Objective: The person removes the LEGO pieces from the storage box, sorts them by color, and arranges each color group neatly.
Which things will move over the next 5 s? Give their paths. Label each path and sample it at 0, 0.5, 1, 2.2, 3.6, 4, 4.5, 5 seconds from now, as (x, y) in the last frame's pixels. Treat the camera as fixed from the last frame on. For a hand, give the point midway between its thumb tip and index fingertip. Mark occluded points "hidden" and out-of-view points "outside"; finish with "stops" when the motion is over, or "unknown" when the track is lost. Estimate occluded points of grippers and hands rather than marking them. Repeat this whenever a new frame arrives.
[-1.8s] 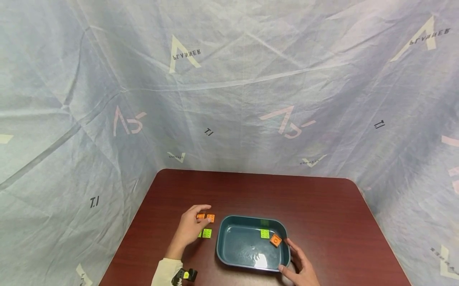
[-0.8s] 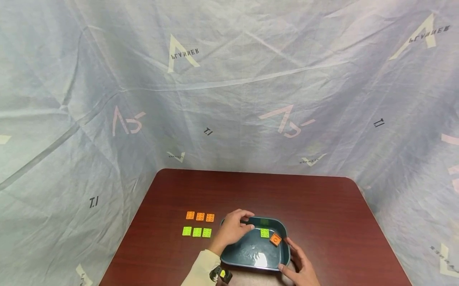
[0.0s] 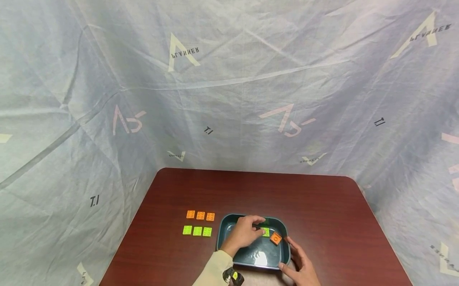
lime green LEGO brick: (266, 232) (265, 232) (265, 233) (265, 233) (258, 231) (252, 224) (234, 215) (212, 214)
left hand: (266, 227) (269, 233) (268, 234) (266, 235) (262, 233) (255, 226) (237, 217) (215, 215)

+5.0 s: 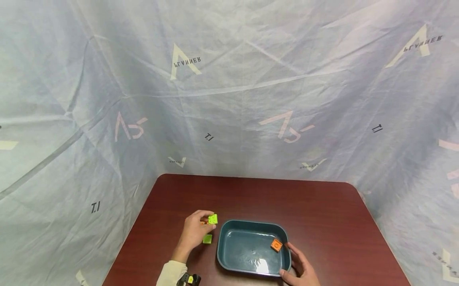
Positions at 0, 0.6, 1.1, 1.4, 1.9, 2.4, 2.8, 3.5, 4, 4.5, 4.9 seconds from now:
lime green LEGO brick: (212, 219) (192, 223) (181, 225) (176, 229) (176, 234) stops
left hand: (215, 221) (194, 225) (182, 226) (177, 231) (177, 236) (176, 238) (176, 238) (177, 234) (190, 219) (206, 218) (230, 221)

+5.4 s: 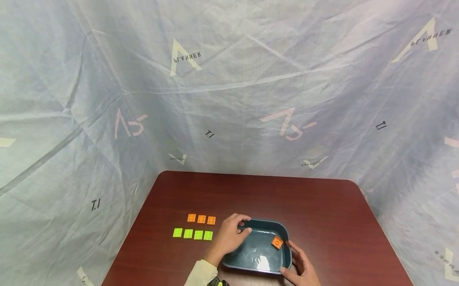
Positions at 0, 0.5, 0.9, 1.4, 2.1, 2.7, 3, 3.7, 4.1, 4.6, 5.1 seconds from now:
orange LEGO brick: (277, 242) (277, 242) (277, 242) (278, 243) (279, 243) (275, 240) (270, 237) (265, 232) (256, 229) (240, 223) (218, 218)
left hand: (252, 225) (265, 232) (274, 240) (282, 246) (284, 245) (279, 242) (274, 238) (267, 235) (257, 230) (240, 224) (219, 218)

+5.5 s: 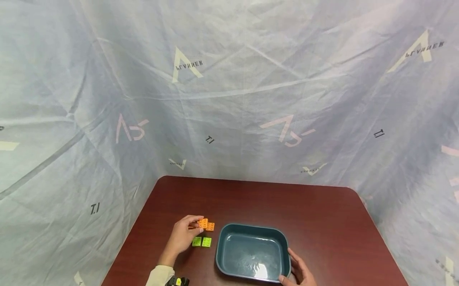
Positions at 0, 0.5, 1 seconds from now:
orange LEGO brick: (203, 223) (192, 220) (181, 219)
left hand: (204, 224) (192, 221) (181, 220)

